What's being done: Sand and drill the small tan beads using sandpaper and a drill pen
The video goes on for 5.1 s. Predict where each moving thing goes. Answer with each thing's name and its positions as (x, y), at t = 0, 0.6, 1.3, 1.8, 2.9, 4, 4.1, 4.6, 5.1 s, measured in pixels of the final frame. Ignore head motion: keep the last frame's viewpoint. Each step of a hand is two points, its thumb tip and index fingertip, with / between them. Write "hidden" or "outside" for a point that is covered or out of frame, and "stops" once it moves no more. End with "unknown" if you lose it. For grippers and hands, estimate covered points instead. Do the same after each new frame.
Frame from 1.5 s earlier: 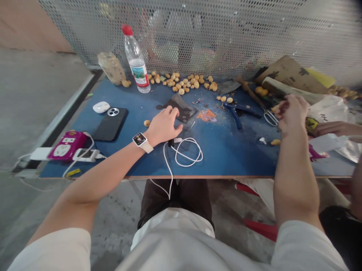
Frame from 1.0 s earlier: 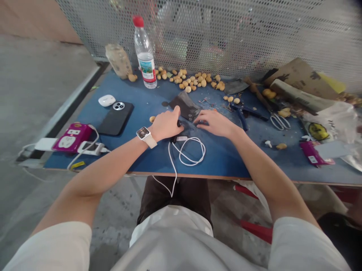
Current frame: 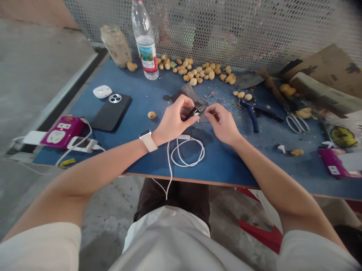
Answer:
black drill pen: (191, 114) (195, 120) (195, 120) (195, 121) (195, 120) (190, 113) (190, 113) stops
left hand: (196, 117)/(191, 109) (200, 124)/(196, 116) (200, 124)/(195, 117) (200, 125)/(196, 117) (200, 125)/(196, 118) (198, 114)/(191, 108) (197, 114)/(191, 109) (201, 116)/(191, 110) (203, 117)/(192, 109)
right hand: (201, 112)/(202, 116) (206, 114)/(205, 116) (204, 115)/(205, 117) (205, 115)/(205, 118) (204, 116)/(205, 118) (215, 103)/(214, 108) (215, 104)/(215, 107) (212, 112)/(221, 106) (202, 115)/(206, 113)

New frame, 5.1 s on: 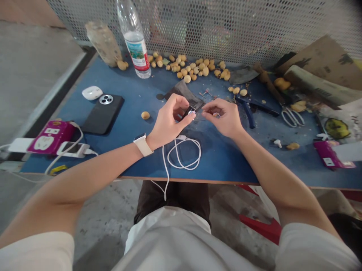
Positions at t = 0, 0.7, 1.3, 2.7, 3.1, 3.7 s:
black drill pen: (188, 113) (187, 112) (187, 112) (189, 113) (184, 121) (186, 121)
white charging cable: (177, 156) (177, 156) (177, 156) (170, 172) (168, 167) (185, 171)
left hand: (198, 116)/(187, 108) (193, 114)/(187, 108) (193, 114)/(186, 108) (86, 155)/(95, 155) (90, 149)/(103, 156) (180, 142)/(178, 142)
right hand: (198, 114)/(202, 111) (201, 118)/(199, 122) (204, 118)/(202, 123) (185, 133)/(186, 134) (181, 137)/(181, 138) (177, 141)/(177, 141)

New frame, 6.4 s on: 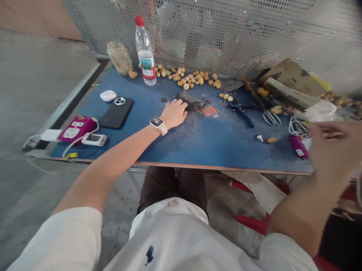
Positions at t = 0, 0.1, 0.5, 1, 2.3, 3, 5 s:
dark sandpaper sheet with tan back: (189, 102) (189, 102) (180, 100) stops
left hand: (184, 112)/(187, 108) (184, 113)/(186, 110) (178, 110)/(177, 97) (179, 111)/(178, 97) (179, 113)/(177, 99) stops

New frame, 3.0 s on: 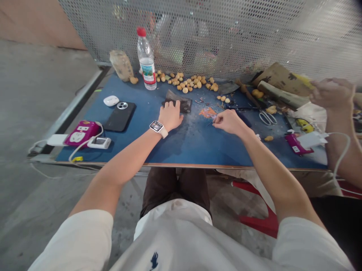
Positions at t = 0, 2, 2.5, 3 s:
right hand: (214, 125)/(218, 127) (304, 104)/(298, 106) (312, 100)/(305, 102) unknown

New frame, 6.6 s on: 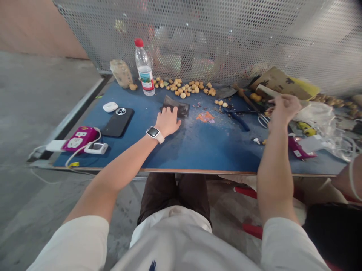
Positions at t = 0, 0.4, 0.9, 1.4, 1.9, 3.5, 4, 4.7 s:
dark sandpaper sheet with tan back: (178, 108) (178, 108) (178, 108) (176, 109) (181, 102) (178, 107) (181, 100) (178, 98)
small tan bead: hidden hidden (177, 128) (185, 118) (193, 110) (193, 109) (197, 106) (192, 112)
left hand: (178, 120)/(175, 109) (176, 119)/(174, 112) (178, 113)/(179, 113) (170, 111)/(168, 105) (169, 106)/(169, 102) (271, 262)/(255, 257) (218, 155)/(210, 155) (182, 111)/(182, 119)
right hand: (273, 97)/(277, 99) (194, 117)/(197, 117) (175, 131)/(177, 124) (182, 123)/(183, 118) (188, 113)/(189, 108) (187, 113)/(191, 107) (190, 109)/(194, 103) (186, 117)/(189, 110)

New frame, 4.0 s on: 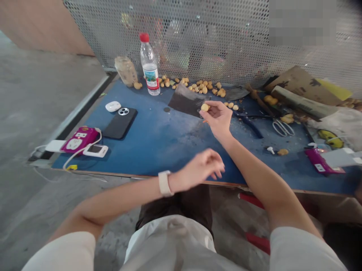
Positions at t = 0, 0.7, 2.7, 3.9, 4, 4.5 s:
dark sandpaper sheet with tan back: (187, 101) (183, 98) hidden (202, 107) stops
small tan bead: (205, 108) (199, 115) hidden hidden (195, 115) hidden
left hand: (227, 166)/(217, 164) (188, 113)/(187, 121) unknown
right hand: (197, 112)/(202, 104) (192, 120)/(195, 112) (189, 116)/(191, 116) (190, 115)/(192, 115) stops

